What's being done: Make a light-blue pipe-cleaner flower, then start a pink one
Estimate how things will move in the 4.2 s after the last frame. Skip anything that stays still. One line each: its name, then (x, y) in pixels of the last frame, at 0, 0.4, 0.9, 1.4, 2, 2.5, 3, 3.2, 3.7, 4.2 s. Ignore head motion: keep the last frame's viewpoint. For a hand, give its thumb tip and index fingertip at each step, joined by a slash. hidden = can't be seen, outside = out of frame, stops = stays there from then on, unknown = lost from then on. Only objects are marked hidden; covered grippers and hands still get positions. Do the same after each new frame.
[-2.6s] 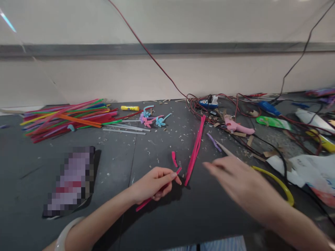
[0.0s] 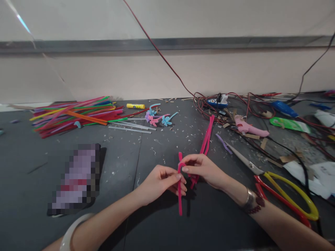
pink pipe cleaner: (180, 178) (177, 175) (176, 172) (179, 168) (184, 173) (182, 175) (178, 174) (176, 174) (178, 169) (176, 166)
left hand: (184, 175)/(188, 183) (183, 173)/(184, 172) (181, 172)/(183, 172) (180, 168)/(181, 167) (184, 175)/(186, 168) (182, 171)/(183, 171) (179, 168)/(182, 166) (178, 169)/(182, 166) stops
right hand: (183, 171)/(181, 168) (185, 171)/(182, 171) (184, 170)/(185, 170) (186, 162)/(182, 162) (183, 164)/(180, 163) (184, 164)/(181, 163) (186, 164)/(185, 162) (187, 165)/(185, 162) (187, 160)/(186, 160) (186, 162)/(184, 161)

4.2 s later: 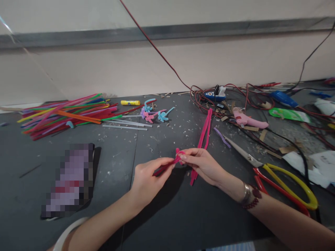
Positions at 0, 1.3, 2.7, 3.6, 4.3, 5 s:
pink pipe cleaner: (172, 163) (175, 171) (175, 169) (180, 168) (177, 165) (179, 170)
left hand: (172, 167)/(176, 163) (178, 168)/(181, 178) (177, 164)/(178, 172) (175, 163)/(176, 166) (183, 174)/(184, 176) (186, 180)/(188, 192)
right hand: (182, 158)/(181, 157) (181, 162)/(183, 162) (184, 161)/(183, 156) (185, 170)/(174, 167) (179, 171)/(178, 170) (180, 171)/(181, 166)

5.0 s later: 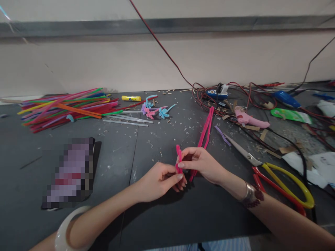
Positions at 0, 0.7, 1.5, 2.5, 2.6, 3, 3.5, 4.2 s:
pink pipe cleaner: (179, 166) (179, 165) (180, 163) (175, 160) stops
left hand: (185, 176)/(188, 188) (181, 166)/(180, 165) (180, 166)/(179, 165) (178, 162)/(176, 164) (178, 163)/(176, 164) (178, 161)/(178, 163) (174, 156)/(175, 158) (173, 155)/(168, 155)

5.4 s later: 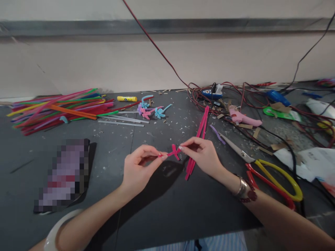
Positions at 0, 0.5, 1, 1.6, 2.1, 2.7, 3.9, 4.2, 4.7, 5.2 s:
pink pipe cleaner: (171, 154) (169, 151) (180, 163) (178, 165) (171, 158) stops
left hand: (164, 157)/(158, 157) (160, 152)/(154, 151) (169, 176)/(178, 176) (176, 171)/(179, 175) (169, 162)/(174, 164) (172, 163)/(174, 164) (172, 162)/(174, 166) (173, 163)/(174, 167) (174, 165)/(176, 169) (170, 160)/(172, 164)
right hand: (181, 149)/(181, 149) (183, 148)/(183, 146) (185, 147)/(184, 146) (180, 159)/(181, 157) (178, 159)/(175, 158) (178, 156)/(179, 164) (178, 157)/(176, 152) (177, 159)/(173, 156) (180, 158)/(173, 159) (178, 159)/(173, 159)

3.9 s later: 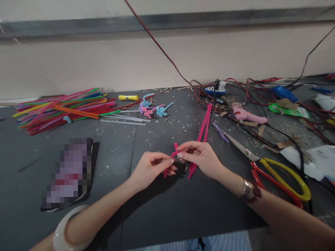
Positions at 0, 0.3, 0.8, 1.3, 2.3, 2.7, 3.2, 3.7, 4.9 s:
pink pipe cleaner: (172, 158) (173, 158) (173, 160) (174, 157) (175, 151) (175, 150) (170, 161) (173, 157) (174, 163)
left hand: (174, 161)/(176, 164) (175, 162)/(176, 166) (176, 164)/(178, 168) (172, 159)/(174, 163) (169, 154)/(171, 159) (168, 156)/(171, 160) (162, 161)/(162, 171) (167, 162)/(170, 160) (169, 164)/(172, 166)
right hand: (181, 156)/(178, 151) (180, 158)/(176, 155) (182, 157)/(175, 157) (181, 158)/(175, 158) (185, 146)/(190, 160) (187, 152)/(182, 150) (184, 166)/(181, 167) (180, 163)/(177, 160) (180, 172)/(179, 172)

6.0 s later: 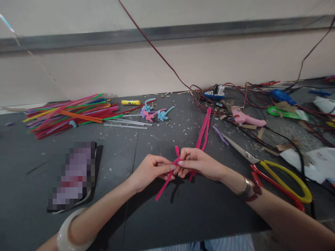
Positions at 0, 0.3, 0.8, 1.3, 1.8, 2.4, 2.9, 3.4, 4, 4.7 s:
pink pipe cleaner: (169, 178) (169, 176) (168, 183) (169, 183) (176, 166) (164, 180) (177, 171) (171, 178) (174, 185) (167, 178)
left hand: (176, 167)/(177, 169) (176, 166)/(176, 167) (177, 171)/(174, 173) (178, 173)/(173, 174) (173, 172)/(177, 171) (175, 172)/(175, 177) (176, 175)/(174, 181) (177, 170)/(179, 171) (180, 171)/(180, 180) (177, 168)/(180, 165)
right hand: (179, 163)/(182, 164) (179, 162)/(180, 162) (175, 166)/(176, 167) (175, 166)/(180, 169) (176, 161)/(183, 167) (177, 166)/(183, 168) (175, 166)/(183, 171) (178, 157)/(183, 163) (176, 164)/(179, 166) (176, 162)/(179, 167)

